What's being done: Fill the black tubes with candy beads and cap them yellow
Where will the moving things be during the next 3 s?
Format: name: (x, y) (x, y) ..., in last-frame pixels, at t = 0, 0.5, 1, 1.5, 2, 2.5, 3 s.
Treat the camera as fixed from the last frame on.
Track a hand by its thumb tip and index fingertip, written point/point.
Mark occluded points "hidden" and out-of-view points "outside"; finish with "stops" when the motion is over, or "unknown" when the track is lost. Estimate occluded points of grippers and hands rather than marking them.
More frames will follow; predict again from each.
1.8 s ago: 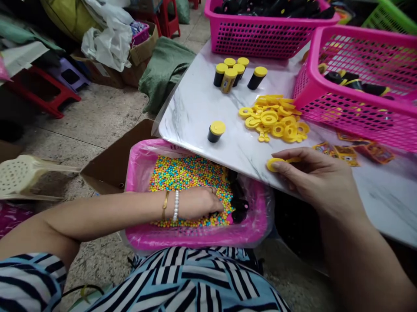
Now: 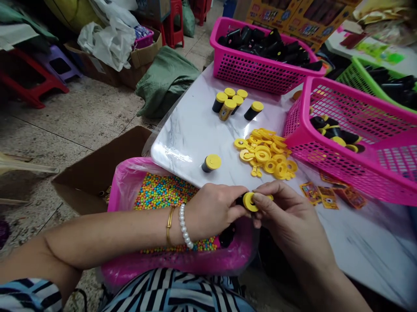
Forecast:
black tube: (241, 201) (243, 199) (238, 203) (232, 197) (203, 157) (225, 161) (217, 156)
yellow flip cap: (251, 202) (251, 199) (247, 201) (238, 195) (215, 155) (229, 159) (221, 152)
black tube with yellow cap: (211, 163) (211, 163) (211, 163) (211, 163) (211, 163) (214, 149) (196, 149)
left hand: (248, 209)/(251, 206) (256, 196)/(252, 201) (252, 210)/(257, 197) (242, 196)/(239, 180) (219, 165)/(217, 150) (220, 160)/(235, 145) (191, 153)/(207, 146)
right hand: (253, 196)/(258, 199) (255, 191)/(255, 197) (269, 197)/(261, 199) (242, 185)/(240, 191) (248, 188)/(239, 191) (230, 162)/(232, 148) (223, 155)/(217, 146)

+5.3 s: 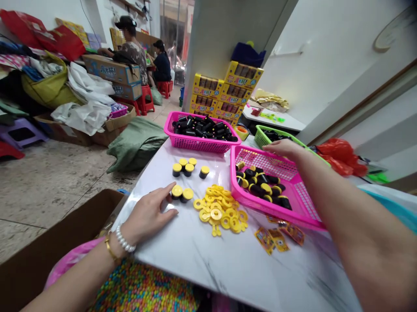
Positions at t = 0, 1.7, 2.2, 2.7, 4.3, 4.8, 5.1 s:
black tube with yellow cap: (176, 192) (179, 189) (183, 180) stops
left hand: (175, 210)/(176, 185) outside/(156, 303) unknown
right hand: (265, 145)/(269, 148) (178, 194)/(176, 182) (237, 199)/(233, 193) (269, 265)/(264, 254) outside outside outside

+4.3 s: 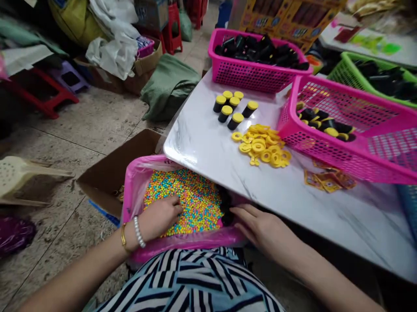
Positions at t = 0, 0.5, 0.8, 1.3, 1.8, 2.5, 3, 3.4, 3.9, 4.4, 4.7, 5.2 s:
black tube: hidden hidden (219, 224) (194, 217) (202, 208) (198, 219) (196, 224) (201, 216) (206, 212) (226, 162) (226, 165) (222, 165)
yellow flip cap: hidden hidden hidden hidden hidden hidden hidden hidden hidden (308, 155) (248, 167) (229, 168)
left hand: (181, 211)/(183, 213) (154, 250)/(169, 244) (144, 252)/(158, 247) (180, 218)/(182, 208) (203, 218)/(205, 200) (195, 214)/(195, 212) (197, 225)/(203, 222) (201, 226)/(209, 211) (206, 217)/(215, 208) (226, 169)/(231, 160) stops
right hand: (243, 219)/(234, 212) (220, 223)/(221, 214) (222, 226)/(219, 219) (200, 218)/(194, 216) (203, 215)/(204, 203) unknown

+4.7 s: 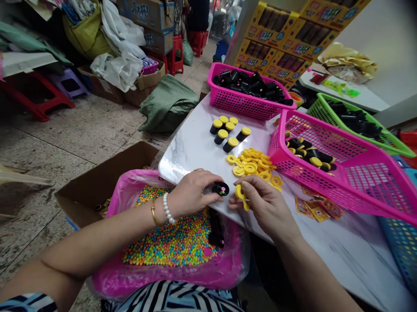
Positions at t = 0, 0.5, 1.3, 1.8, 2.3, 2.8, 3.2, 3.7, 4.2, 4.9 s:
black tube: (220, 189) (216, 189) (217, 188) (218, 193) (216, 188) (219, 195) (221, 201) (220, 196) (215, 194) (214, 163)
yellow flip cap: (241, 194) (222, 193) (224, 189) (224, 190) (224, 187) (227, 200) (227, 198) (223, 196) (222, 192) (218, 159)
left hand: (220, 194)/(223, 184) (223, 194)/(223, 186) (222, 196)/(222, 186) (226, 184)/(222, 189) (226, 195)/(226, 190) (230, 191)/(239, 201) (227, 188)/(235, 202) (221, 184)/(231, 197) (219, 196)/(227, 184) (211, 243)/(215, 237)
right hand: (236, 183)/(233, 186) (228, 187)/(227, 184) (227, 183)/(226, 184) (225, 183)/(228, 186) (228, 181)/(228, 185) (228, 183)/(231, 185) (235, 180)/(231, 185) (218, 187)/(226, 190) (232, 189)/(228, 191) (264, 199)/(269, 193)

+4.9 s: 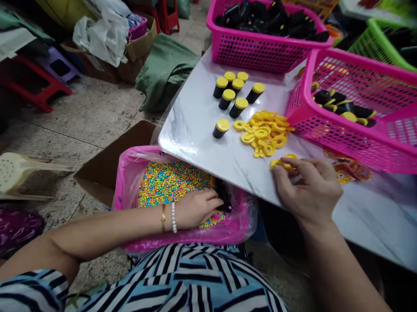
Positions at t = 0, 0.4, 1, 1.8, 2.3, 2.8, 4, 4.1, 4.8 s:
black tube: (225, 207) (225, 214) (212, 203) (208, 219) (225, 198) (228, 166) (227, 169) (227, 171) (196, 129)
yellow flip cap: (278, 165) (280, 165) (277, 168) (271, 175) (274, 174) (235, 166) (235, 166) (236, 168) (204, 125)
left hand: (219, 210)/(223, 205) (223, 213)/(223, 208) (210, 209)/(220, 202) (208, 220)/(214, 220) (226, 202)/(232, 191) (231, 173)/(237, 164) (241, 174)/(239, 165) (242, 175)/(239, 168) (210, 137)/(206, 128)
right hand: (277, 165)/(284, 158) (278, 165)/(285, 157) (277, 168)/(286, 163) (273, 176)/(276, 170) (278, 173)/(276, 170) (238, 165)/(240, 165) (257, 159)/(248, 158) (252, 159)/(245, 158) (278, 163)/(277, 159)

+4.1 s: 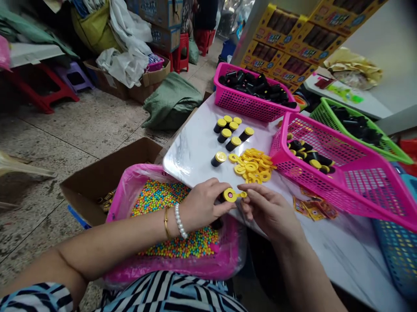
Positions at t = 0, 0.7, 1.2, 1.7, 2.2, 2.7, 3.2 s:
black tube: (231, 146) (231, 146) (231, 146) (232, 143) (239, 138) stops
yellow flip cap: (236, 141) (236, 141) (236, 141) (235, 139) (241, 134) stops
black tube: (216, 161) (216, 161) (216, 159) (223, 152) (229, 142) stops
yellow flip cap: (221, 157) (221, 157) (222, 153) (228, 146) (232, 137) stops
black tube: (222, 197) (198, 156) (212, 150) (215, 146) (220, 140) stops
yellow flip cap: (230, 195) (205, 154) (216, 144) (218, 140) (222, 135) stops
left hand: (234, 202)/(232, 195) (209, 164)/(206, 156) (217, 164)/(211, 138) (222, 159)/(206, 117) (232, 149)/(214, 117) (227, 147)/(213, 115) (215, 188)/(214, 191)
right hand: (244, 189)/(237, 187) (264, 195)/(263, 191) (256, 183)/(262, 172) (230, 154)/(247, 118) (239, 144)/(252, 120) (248, 148)/(242, 148) (345, 182)/(333, 177)

